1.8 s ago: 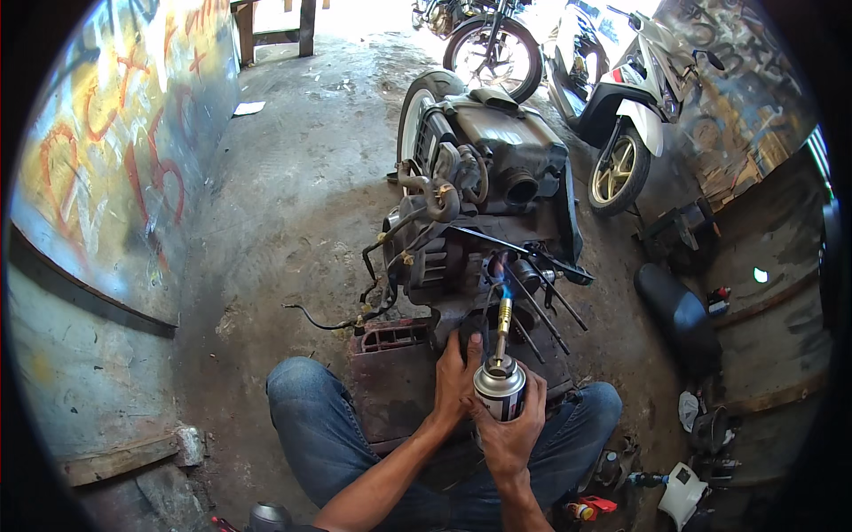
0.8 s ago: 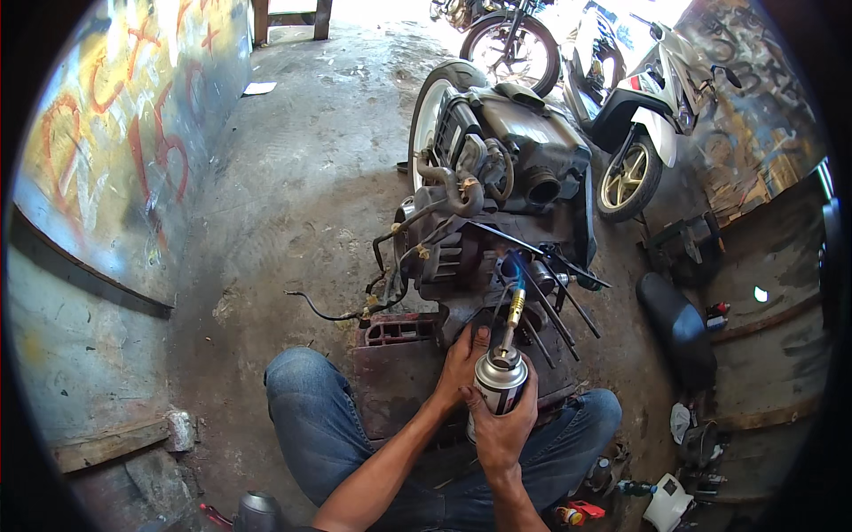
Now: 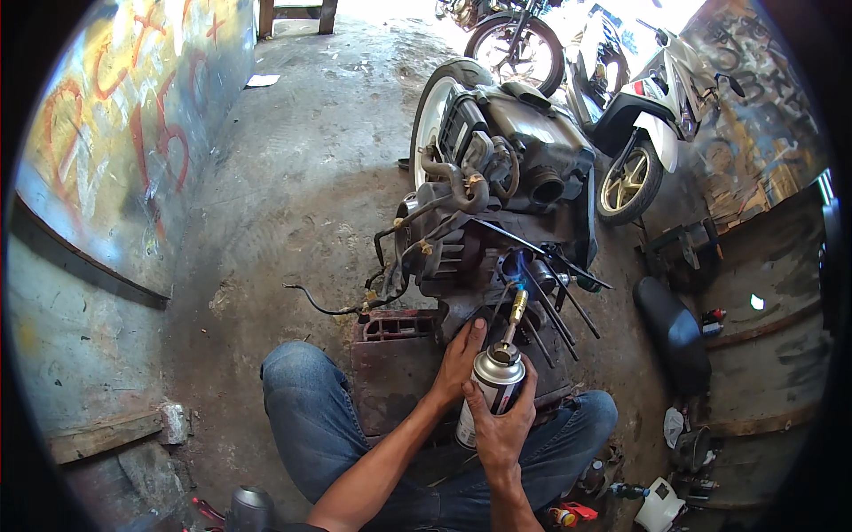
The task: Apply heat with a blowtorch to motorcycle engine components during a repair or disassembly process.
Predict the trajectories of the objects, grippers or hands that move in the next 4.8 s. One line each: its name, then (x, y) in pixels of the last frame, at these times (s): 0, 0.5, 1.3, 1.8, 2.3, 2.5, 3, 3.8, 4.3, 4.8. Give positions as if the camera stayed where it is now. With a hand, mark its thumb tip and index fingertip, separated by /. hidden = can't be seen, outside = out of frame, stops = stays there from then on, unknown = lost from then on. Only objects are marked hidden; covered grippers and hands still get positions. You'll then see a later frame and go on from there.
right hand: (464, 385)/(514, 356) (456, 382)/(508, 352) (447, 379)/(505, 353) stops

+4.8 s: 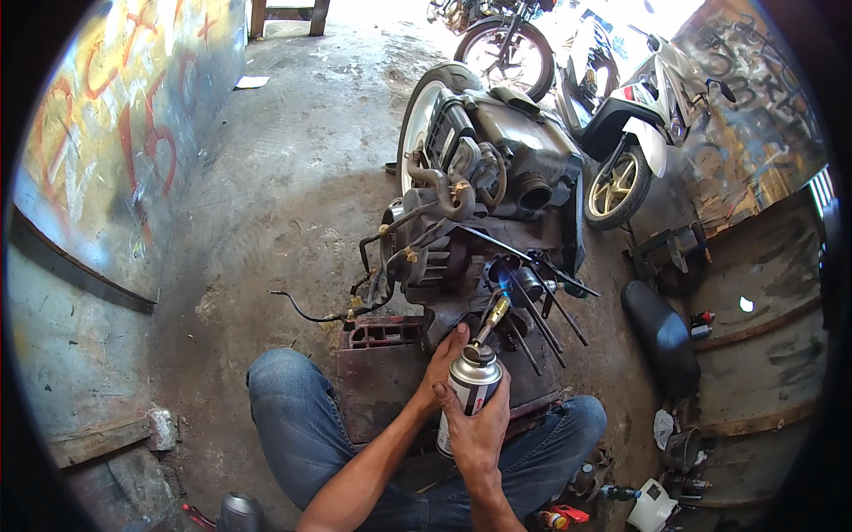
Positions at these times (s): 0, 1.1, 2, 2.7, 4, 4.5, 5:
gas canister blowtorch: (474, 372) (472, 373) (474, 372) (471, 374) (447, 367) (439, 370) (438, 371)
left hand: (455, 328)/(470, 339) (457, 332)/(466, 336) (456, 329)/(468, 337) (451, 327)/(468, 340) (505, 344)/(506, 357) (502, 342)/(502, 353) (489, 343)/(489, 353)
right hand: (433, 387)/(490, 360) (433, 387)/(488, 361) (433, 387)/(490, 360) (433, 387)/(488, 361) (427, 396)/(470, 354) (423, 401)/(455, 364) (425, 404)/(455, 365)

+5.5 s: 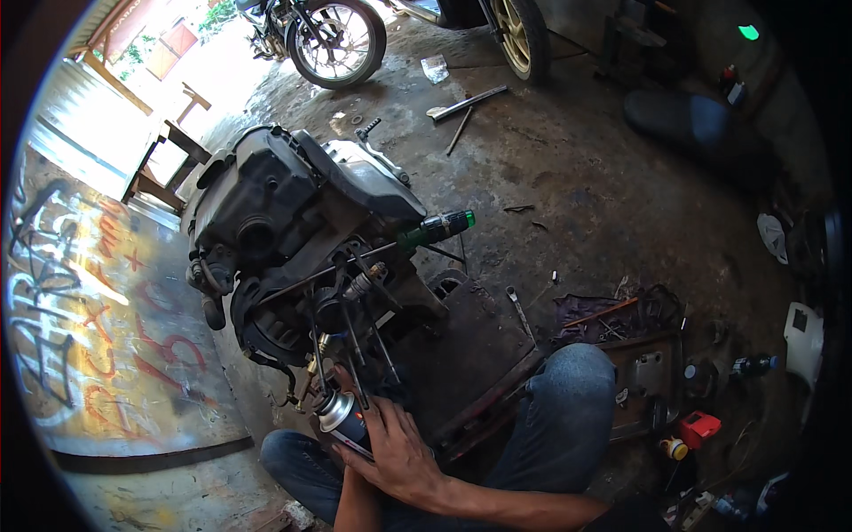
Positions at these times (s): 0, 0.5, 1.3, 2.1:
gas canister blowtorch: (341, 415) (341, 415) (362, 410) (375, 404)
right hand: (339, 448)/(363, 399) (340, 450)/(363, 397) (360, 441)/(373, 381) (368, 436)/(384, 378)

